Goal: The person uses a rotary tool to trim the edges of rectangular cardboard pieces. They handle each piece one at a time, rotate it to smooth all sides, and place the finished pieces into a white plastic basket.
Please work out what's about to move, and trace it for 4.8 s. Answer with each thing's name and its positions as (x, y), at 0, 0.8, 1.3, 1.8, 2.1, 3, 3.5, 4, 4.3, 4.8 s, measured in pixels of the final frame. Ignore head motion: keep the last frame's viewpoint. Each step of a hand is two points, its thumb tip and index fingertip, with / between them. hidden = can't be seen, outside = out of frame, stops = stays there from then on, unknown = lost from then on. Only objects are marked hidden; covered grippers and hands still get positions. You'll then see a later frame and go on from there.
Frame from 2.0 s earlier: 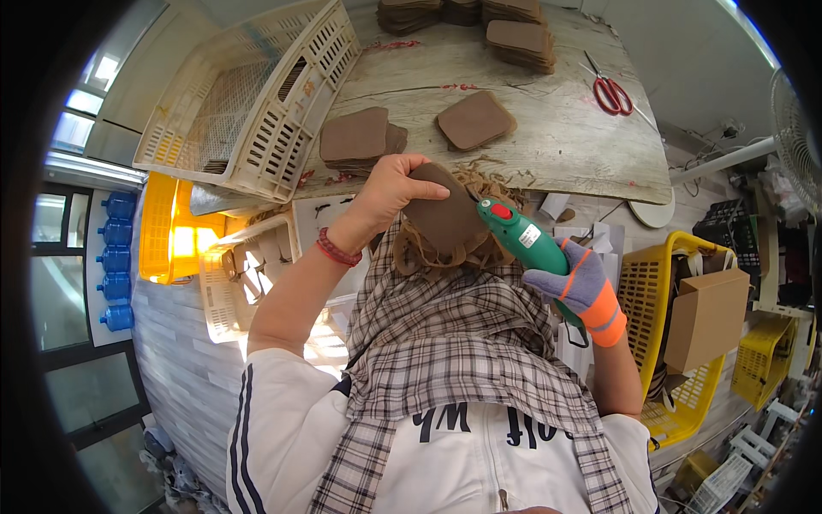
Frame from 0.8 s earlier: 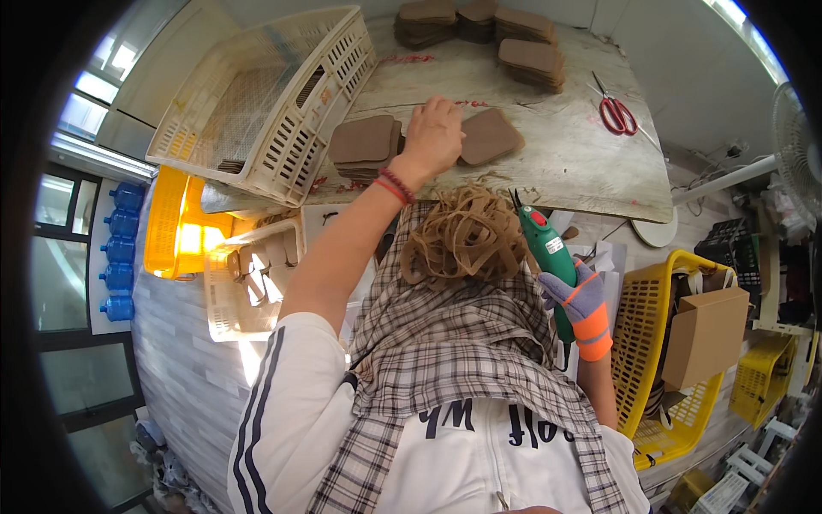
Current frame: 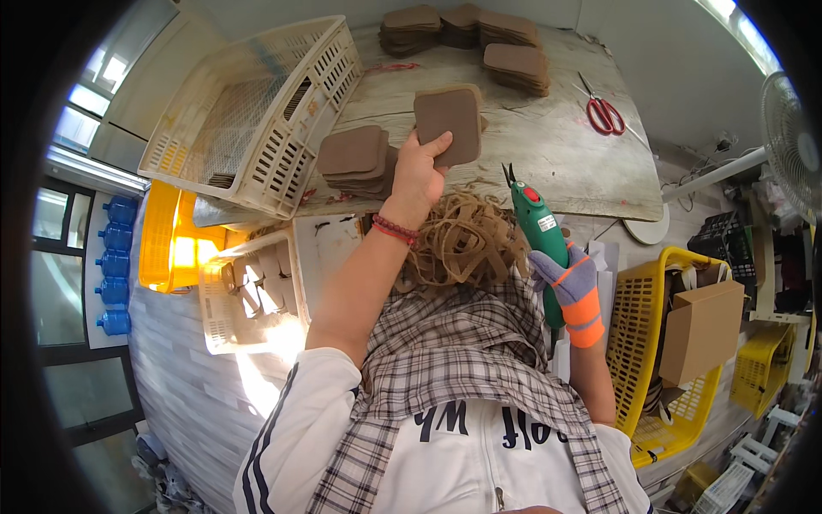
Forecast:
green electric cutter: (541, 229) (538, 217) (546, 211) (557, 237) (546, 237) (530, 254) (515, 258) (517, 243) (538, 244) (542, 248)
brown rectangular cardboard piece: (448, 126) (458, 144) (479, 175) (466, 185) (469, 207) (433, 208) (439, 230) (413, 214) (352, 150) (352, 150)
brown rectangular cardboard piece: hidden hidden (449, 124) (449, 124) (449, 124) (449, 124) (449, 124) (449, 124) (449, 124) (465, 132)
left hand: (448, 133)/(442, 122) (468, 159)/(459, 140) (484, 192)/(483, 169) (452, 204)/(463, 168) (452, 221)/(470, 188) (426, 195)/(425, 183) (439, 219)/(443, 197) (401, 193)/(404, 142) (353, 125)/(350, 100) (442, 132)/(443, 111)
right hand: (532, 255)/(540, 248) (528, 244)/(536, 240) (536, 237)/(544, 233) (551, 268)/(558, 252) (540, 270)/(547, 248) (529, 286)/(538, 271) (515, 291)/(528, 272) (513, 274)/(520, 255) (533, 272)/(539, 259) (536, 273)/(543, 266)

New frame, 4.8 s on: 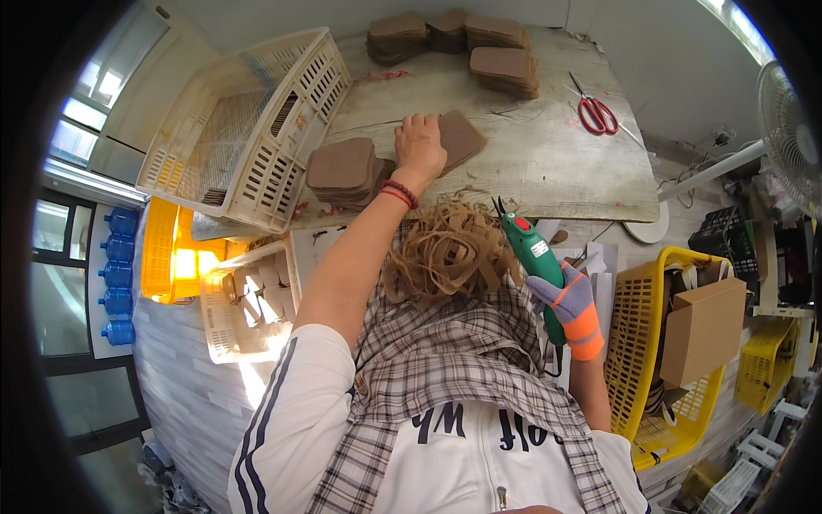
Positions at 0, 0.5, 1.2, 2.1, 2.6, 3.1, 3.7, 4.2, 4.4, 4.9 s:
green electric cutter: (534, 256) (530, 232) (527, 226) (548, 245) (530, 248) (527, 250) (513, 264) (503, 267) (498, 266) (512, 270)
brown rectangular cardboard piece: (453, 140) (430, 131) (441, 151) (451, 196) (446, 221) (418, 216) (401, 225) (412, 238) (419, 252) (346, 177)
left hand: (433, 140)/(433, 119) (441, 144)/(432, 128) (454, 165)/(446, 148) (442, 216)/(453, 184) (433, 234)/(454, 202) (407, 206)/(406, 188) (396, 202)/(397, 190) (414, 220)/(416, 207) (423, 236)/(428, 220) (340, 165)/(345, 143)
right hand: (528, 281)/(536, 273) (521, 259)/(531, 250) (516, 257)/(528, 247) (541, 279)/(550, 262) (525, 283)/(533, 259) (521, 285)/(528, 263) (511, 301)/(524, 278) (502, 303)/(518, 276) (498, 302)/(513, 275) (507, 301)/(516, 281)

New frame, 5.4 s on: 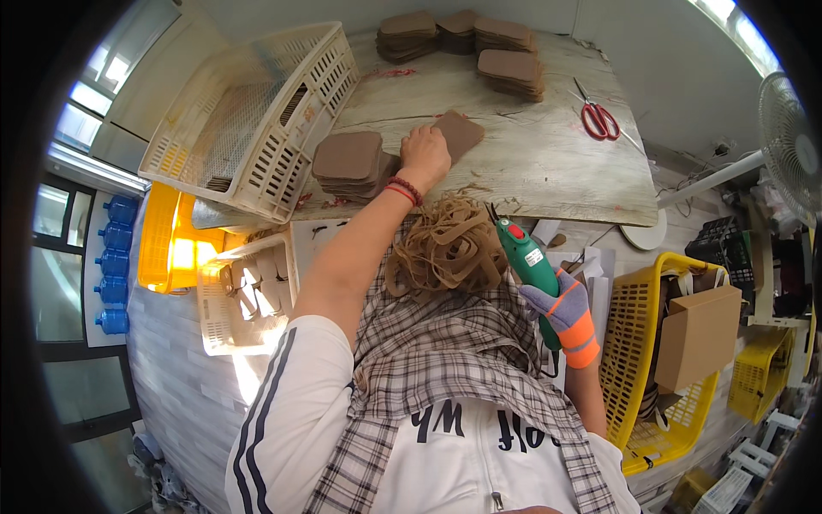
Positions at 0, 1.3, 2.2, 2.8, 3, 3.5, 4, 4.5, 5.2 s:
green electric cutter: (528, 262) (534, 224) (553, 223) (541, 258) (534, 256) (528, 259) (516, 268) (506, 269) (511, 264)
brown rectangular cardboard piece: (455, 136) (449, 141) (483, 186) (455, 204) (459, 221) (433, 228) (417, 217) (428, 240) (363, 184)
left hand: (442, 150)/(435, 133) (462, 157)/(455, 139) (481, 206)/(487, 184) (437, 220)/(456, 192) (441, 235)/(463, 208) (418, 223)/(423, 204) (413, 198)/(412, 186) (430, 224)/(430, 210) (356, 167)/(361, 151)
right hand: (523, 290)/(532, 280) (524, 252)/(533, 246) (540, 252)/(550, 244) (536, 291)/(550, 271) (526, 289)/(540, 268) (524, 293)/(534, 273) (513, 302)/(527, 280) (503, 304)/(519, 281) (505, 294)/(516, 276)

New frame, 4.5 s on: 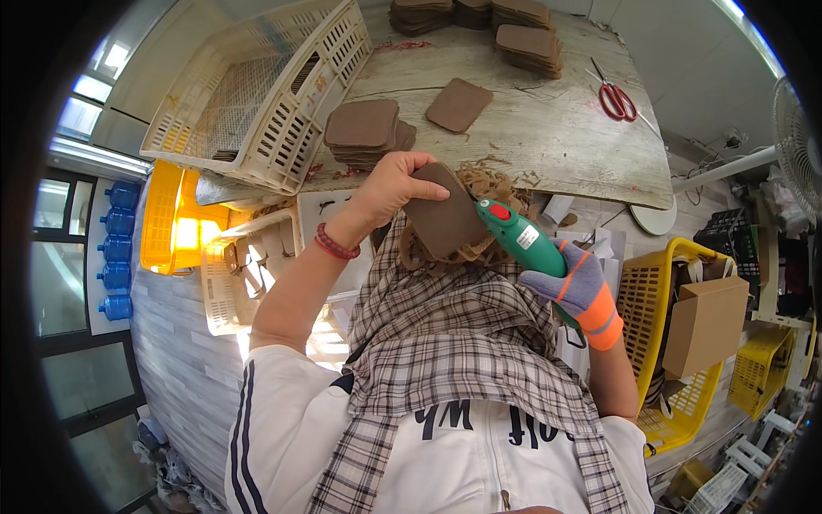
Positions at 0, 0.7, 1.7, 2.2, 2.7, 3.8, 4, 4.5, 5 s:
green electric cutter: (524, 243) (529, 238) (549, 234) (557, 197) (556, 198) (575, 196) (581, 214) (561, 231) (551, 232)
brown rectangular cardboard piece: (444, 211) (375, 154) (360, 119) stops
brown rectangular cardboard piece: (459, 105) (459, 105) (473, 110) (468, 90) (476, 100) (504, 155) (494, 159) (485, 193) (454, 185)
left hand: (447, 195)/(446, 180) (368, 137)/(372, 120) (458, 121)/(446, 106) (465, 103)/(462, 90) (475, 115)/(467, 99) (498, 170)/(503, 150) (483, 171)/(491, 148) (470, 200)/(490, 179) (448, 171)/(443, 156)
right hand: (522, 279)/(537, 255) (523, 268)/(533, 250) (545, 258)/(552, 253) (546, 223)/(555, 218) (544, 226)/(553, 218) (564, 224)/(571, 216) (572, 245)/(579, 234) (553, 264)/(563, 246) (547, 265)/(554, 250)

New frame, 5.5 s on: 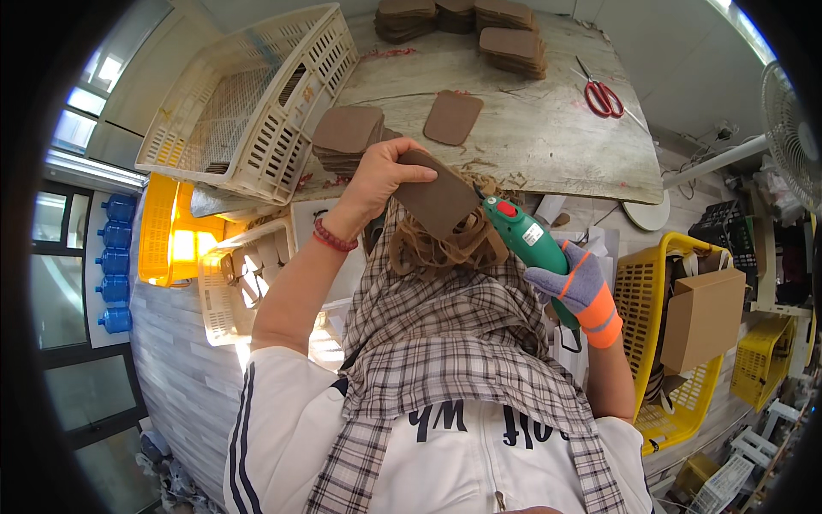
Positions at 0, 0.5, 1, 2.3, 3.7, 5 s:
green electric cutter: (528, 240) (519, 243) (514, 237) (544, 233) (537, 203) (535, 230)
brown rectangular cardboard piece: (435, 193) (440, 208) (447, 225) (350, 123) stops
brown rectangular cardboard piece: (453, 117) (453, 117) (453, 117) (459, 120) (456, 128) (460, 207)
left hand: (433, 174)/(432, 162) (439, 191)/(446, 168) (450, 209)/(469, 157) (449, 123)/(431, 108) (464, 147)/(459, 127) (448, 219)/(468, 191)
right hand: (526, 273)/(537, 256) (518, 277)/(531, 257) (512, 269)/(525, 250) (537, 256)/(544, 252) (524, 237)/(538, 226) (528, 266)/(541, 245)

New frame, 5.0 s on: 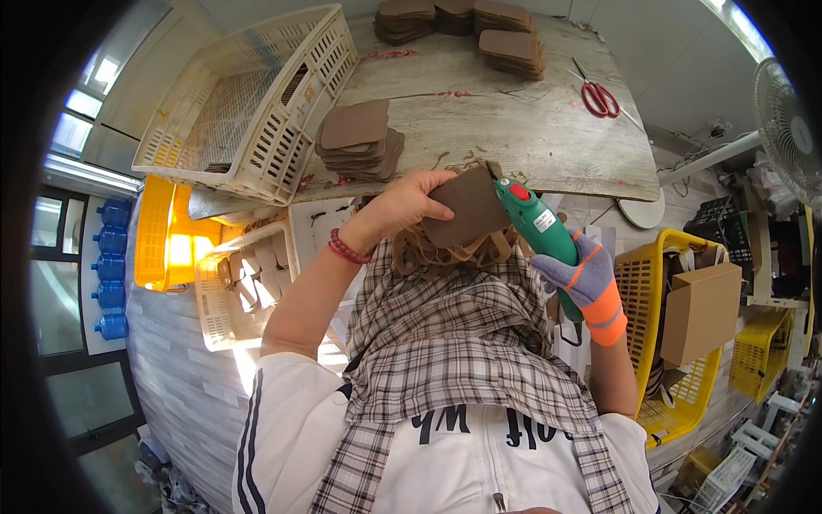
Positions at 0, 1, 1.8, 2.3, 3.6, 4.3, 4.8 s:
green electric cutter: (539, 227) (529, 238) (512, 230) (544, 229) (543, 221) (535, 182) (540, 181)
brown rectangular cardboard piece: (465, 206) (439, 197) (444, 235) (356, 115) (350, 122) (425, 104) (438, 115)
left hand: (453, 217)/(472, 190) (438, 181)/(436, 169) (448, 216)/(464, 159) (332, 107)/(337, 95) (340, 122)/(339, 101) (418, 119)/(404, 98) (435, 133)/(422, 108)
right hand: (534, 263)/(545, 242) (526, 273)/(541, 254) (512, 262)/(519, 244) (538, 259)/(546, 243) (539, 248)/(546, 237) (518, 225)/(537, 205) (521, 226)/(541, 203)

